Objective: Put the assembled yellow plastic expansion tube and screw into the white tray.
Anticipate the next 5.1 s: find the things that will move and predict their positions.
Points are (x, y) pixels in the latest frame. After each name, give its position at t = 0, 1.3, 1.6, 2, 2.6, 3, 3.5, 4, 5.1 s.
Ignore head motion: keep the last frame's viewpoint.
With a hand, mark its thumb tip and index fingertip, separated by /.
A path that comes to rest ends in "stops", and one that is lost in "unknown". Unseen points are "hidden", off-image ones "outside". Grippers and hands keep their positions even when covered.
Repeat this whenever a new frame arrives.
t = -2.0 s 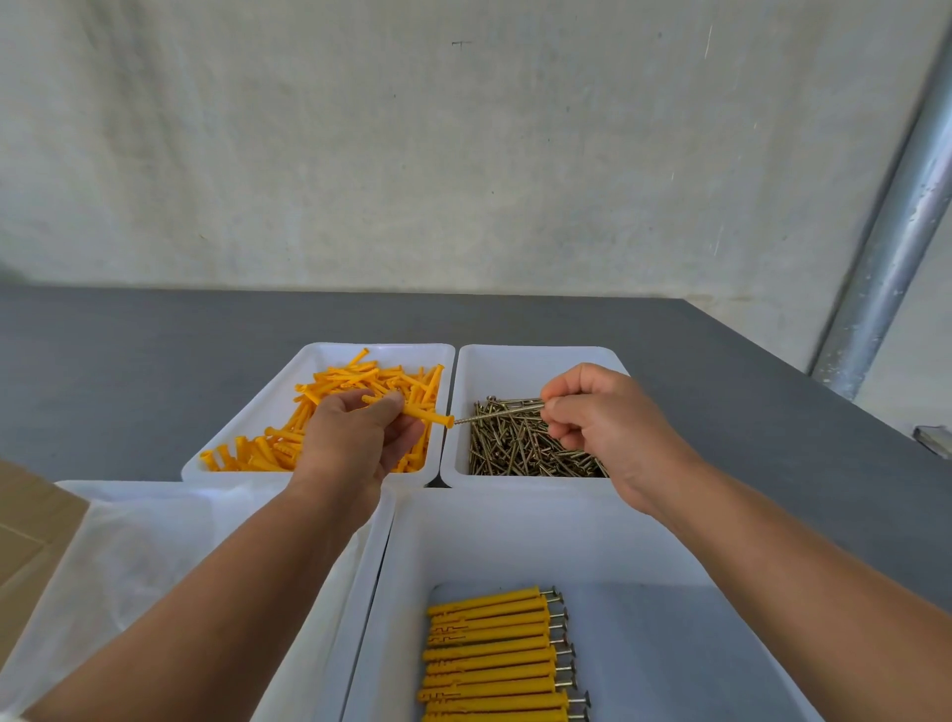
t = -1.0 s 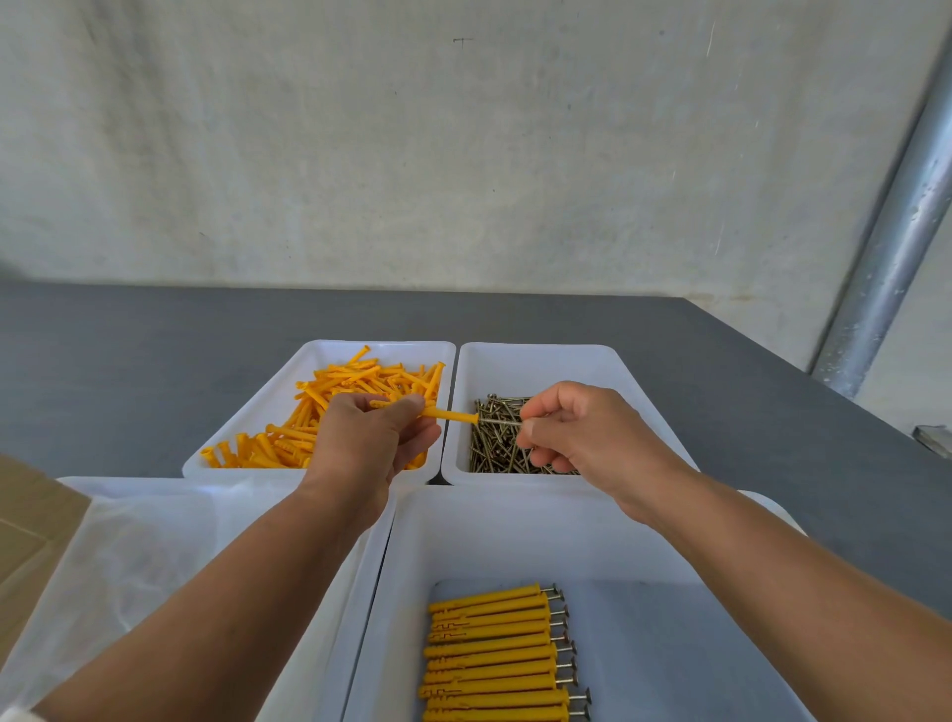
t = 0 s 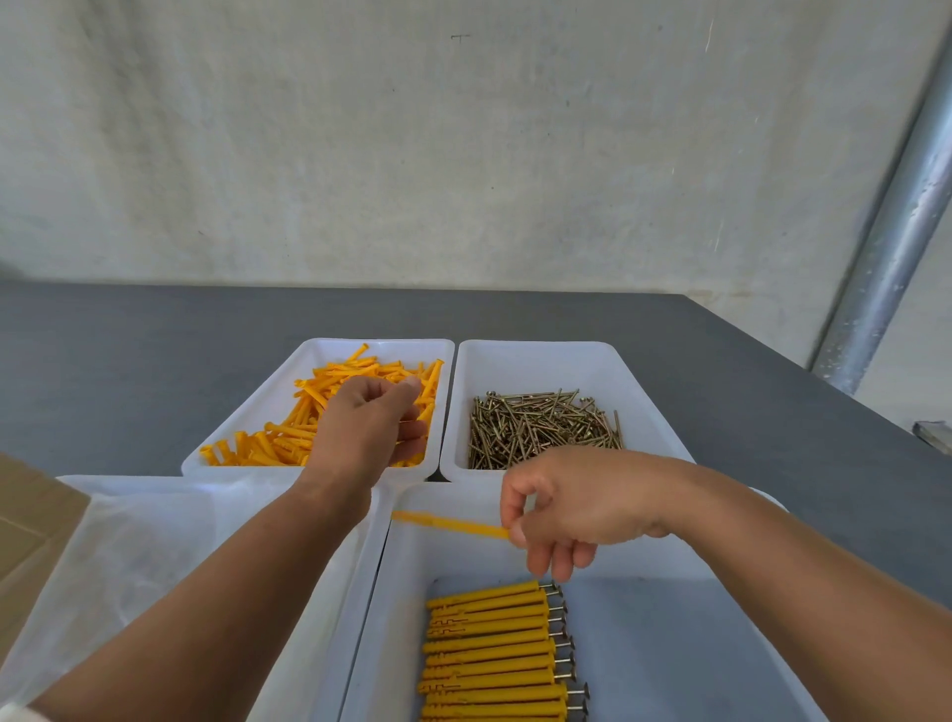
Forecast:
yellow plastic expansion tube: (452, 524) (488, 606) stops
yellow plastic expansion tube: hidden hidden hidden hidden (411, 399) (437, 417) (435, 418) (429, 410) (452, 434)
long metal screw: hidden hidden hidden hidden (556, 395) (547, 404) (524, 397) (506, 399) hidden
left hand: (414, 378)/(408, 397) (437, 434)/(401, 488) (435, 435)/(394, 488) (415, 418)/(398, 421) (389, 378)/(370, 366) (416, 400)/(406, 400) (420, 409)/(416, 406) (412, 399)/(408, 400) (434, 406)/(421, 406)
right hand: (511, 531)/(506, 535) (524, 437)/(551, 486) (519, 443)/(576, 498) (524, 441)/(583, 478) (559, 407)/(545, 393) (556, 388)/(547, 366) (554, 372)/(546, 369) (533, 382)/(523, 388) (496, 443)/(489, 452)

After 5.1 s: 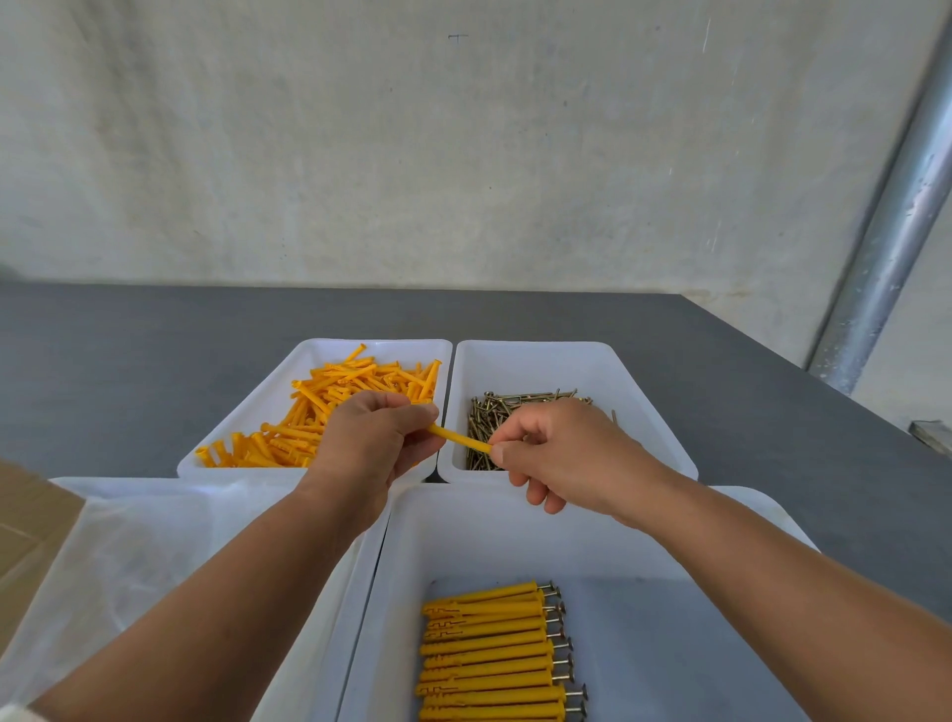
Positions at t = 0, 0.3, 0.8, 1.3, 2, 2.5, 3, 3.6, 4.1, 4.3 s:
yellow plastic expansion tube: (449, 435) (463, 486) (483, 590) stops
yellow plastic expansion tube: hidden hidden hidden hidden hidden hidden hidden (441, 422) (433, 442) (421, 457)
long metal screw: hidden hidden hidden hidden hidden hidden (522, 427) (549, 412) (518, 405) (505, 408)
left hand: (431, 407)/(418, 407) (415, 395)/(403, 406) (400, 412)/(380, 415) (412, 425)/(380, 470) (415, 431)/(368, 478) (406, 430)/(384, 446) (386, 397)/(394, 385) (410, 365)/(409, 373) (449, 394)/(461, 409) (451, 403)/(470, 412)
right hand: (493, 444)/(486, 452) (517, 498)/(511, 502) (576, 561)/(557, 570) (536, 563)/(544, 571) (498, 447)/(519, 497) (521, 440)/(552, 478) (549, 413)/(525, 402) (545, 400)/(556, 380) (520, 406)/(500, 400) (514, 408)/(492, 401)

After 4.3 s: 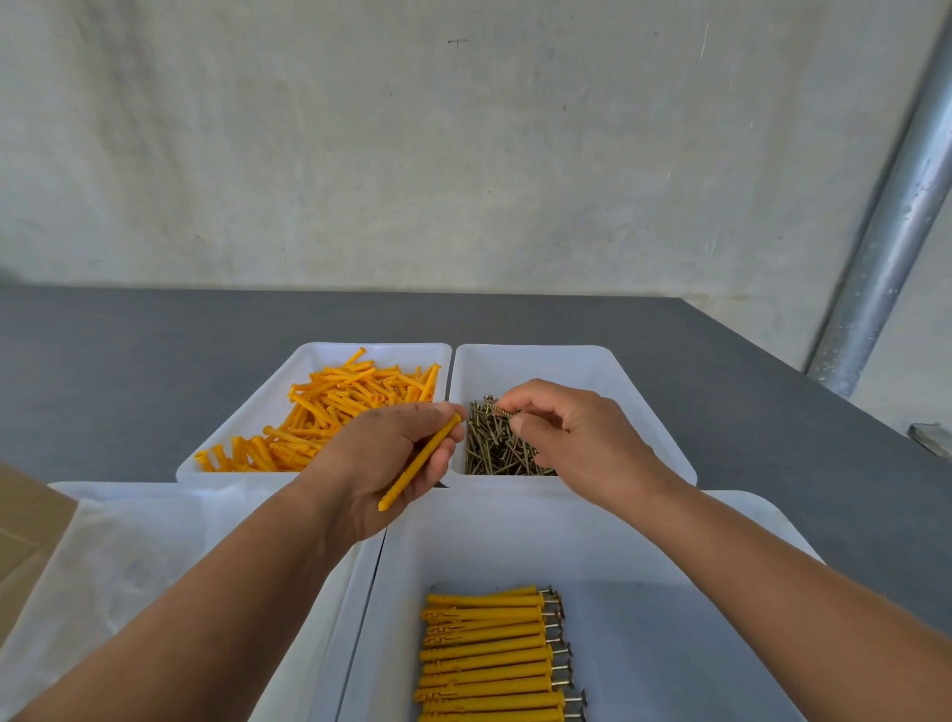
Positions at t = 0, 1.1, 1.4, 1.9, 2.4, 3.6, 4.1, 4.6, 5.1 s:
yellow plastic expansion tube: (421, 462) (429, 492) (432, 496) (431, 494) (433, 493) (448, 480) (454, 488) (489, 572) (491, 590)
long metal screw: (504, 412) (491, 444) (493, 449) (491, 454) (496, 455) hidden hidden hidden hidden
left hand: (451, 407)/(470, 416) (468, 458)/(485, 450) (471, 457)/(482, 449) (468, 458)/(480, 452) (465, 476)/(474, 462) (475, 467)/(484, 450) (466, 474)/(485, 448) (424, 415)/(426, 423) (410, 428)/(401, 434)
right hand: (513, 413)/(492, 405) (497, 429)/(486, 431) (500, 431)/(484, 437) (496, 434)/(484, 442) (499, 434)/(486, 443) (501, 439)/(470, 435) (474, 463)/(464, 453) (540, 543)/(530, 553) (550, 552)/(513, 548)

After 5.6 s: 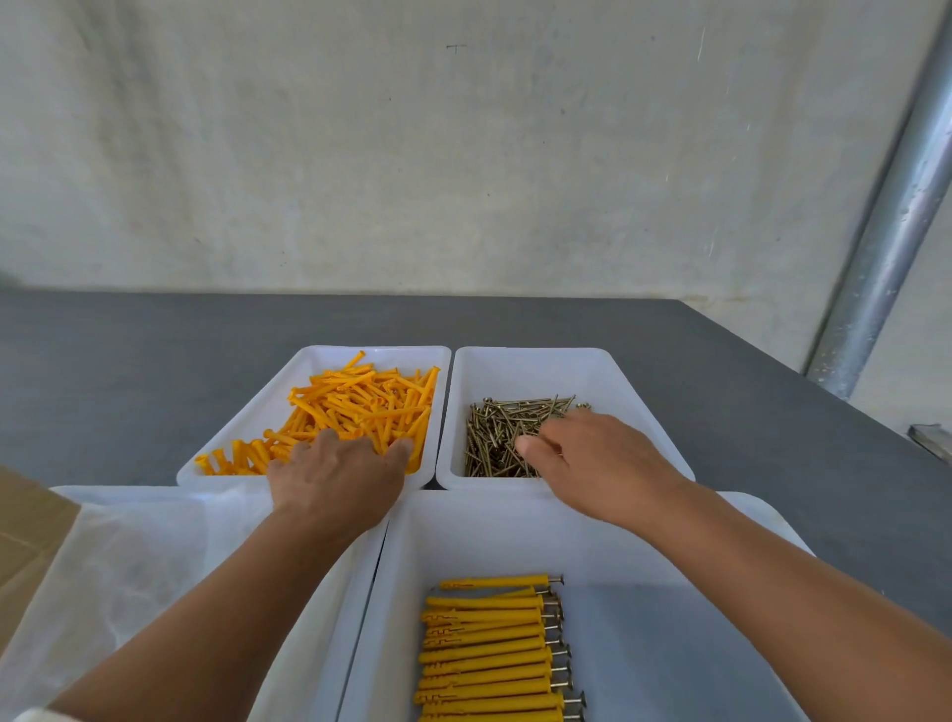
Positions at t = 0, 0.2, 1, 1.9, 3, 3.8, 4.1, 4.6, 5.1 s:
yellow plastic expansion tube: hidden hidden hidden (419, 405) (435, 475) (453, 472) (460, 470) (462, 504) (479, 572)
long metal screw: hidden hidden hidden (558, 402) (509, 418) (504, 434) (502, 451) hidden hidden
left hand: (402, 434)/(368, 475) (398, 436)/(360, 490) (386, 446)/(397, 456) (399, 366)/(401, 382) (464, 450)/(487, 436) (467, 463)/(481, 451) (476, 468)/(480, 448) (475, 477)/(488, 442) (393, 433)/(418, 413)
right hand: (516, 431)/(555, 468) (527, 443)/(572, 501) (526, 446)/(574, 487) (557, 389)/(537, 391) (539, 410)/(503, 396) (534, 417)/(497, 401) (502, 429)/(488, 428) (478, 483)/(477, 482) (523, 541)/(528, 553)

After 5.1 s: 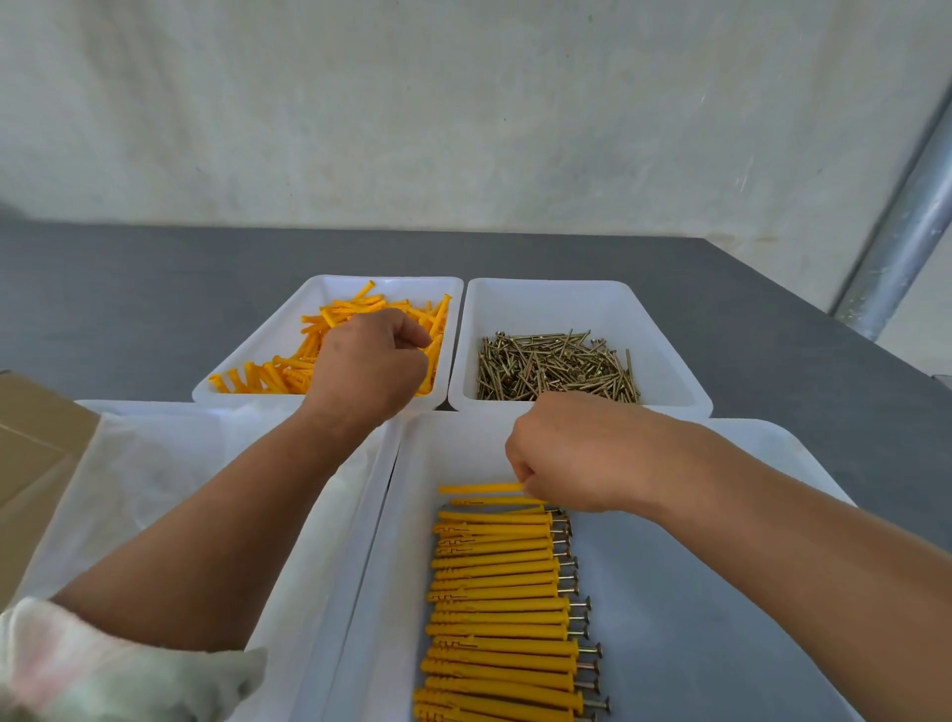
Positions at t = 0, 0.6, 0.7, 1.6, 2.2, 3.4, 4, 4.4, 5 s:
yellow plastic expansion tube: hidden hidden hidden hidden (402, 322) (448, 415) (455, 420) (453, 418) (457, 428)
left hand: (404, 355)/(430, 335) (402, 363)/(403, 373) (405, 362)/(404, 376) (417, 360)/(409, 395) (387, 271)/(406, 313) (479, 380)/(505, 375) (489, 390)/(509, 381) (493, 387)/(508, 378) (508, 407)/(514, 388)
right hand: (534, 460)/(538, 472) (535, 475)/(529, 484) (521, 464)/(530, 475) (538, 374)/(585, 435) (545, 374)/(586, 408) (574, 292)/(572, 308) (559, 301)/(557, 317) (542, 311)/(538, 329) (519, 378)/(493, 390)

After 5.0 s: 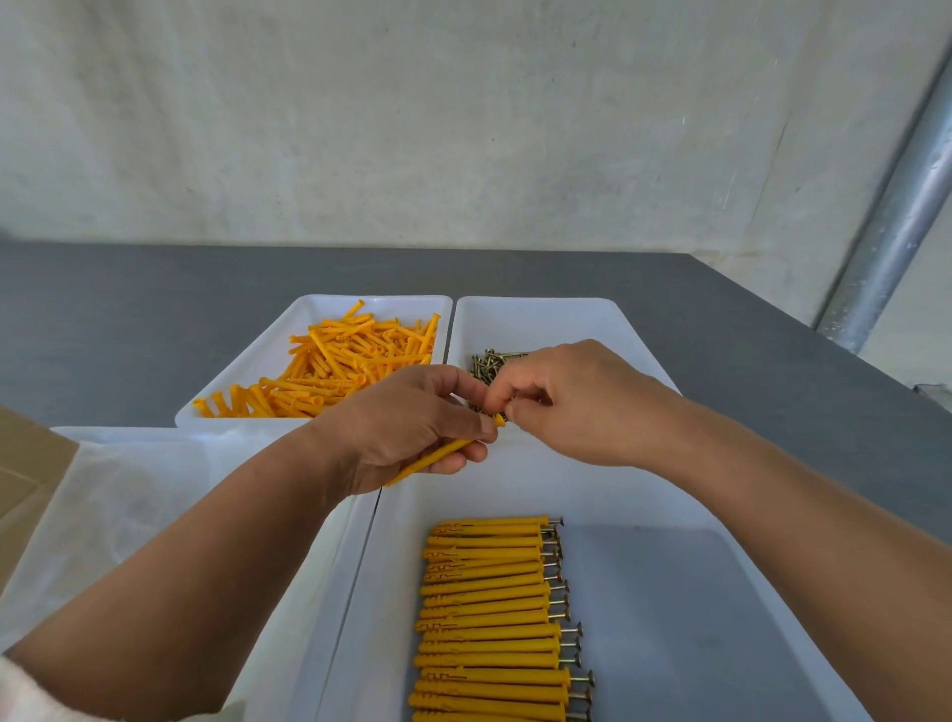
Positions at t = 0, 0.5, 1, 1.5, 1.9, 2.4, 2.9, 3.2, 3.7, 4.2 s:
yellow plastic expansion tube: (445, 451) (471, 495) (480, 558) stops
left hand: (495, 429)/(501, 410) (447, 378)/(451, 374) (405, 374)/(411, 373) (410, 372)/(392, 410) (431, 389)/(397, 428) (432, 388)/(387, 431) (432, 389)/(373, 433) (423, 392)/(383, 430) (384, 402)/(376, 425) (358, 396)/(409, 397)
right hand: (506, 400)/(480, 412) (524, 499)/(524, 493) (545, 557)/(537, 559) (521, 388)/(552, 411) (523, 392)/(546, 430) (522, 397)/(577, 443) (522, 396)/(578, 448) (523, 393)/(560, 438) (544, 418)/(544, 433) (526, 392)/(531, 407)

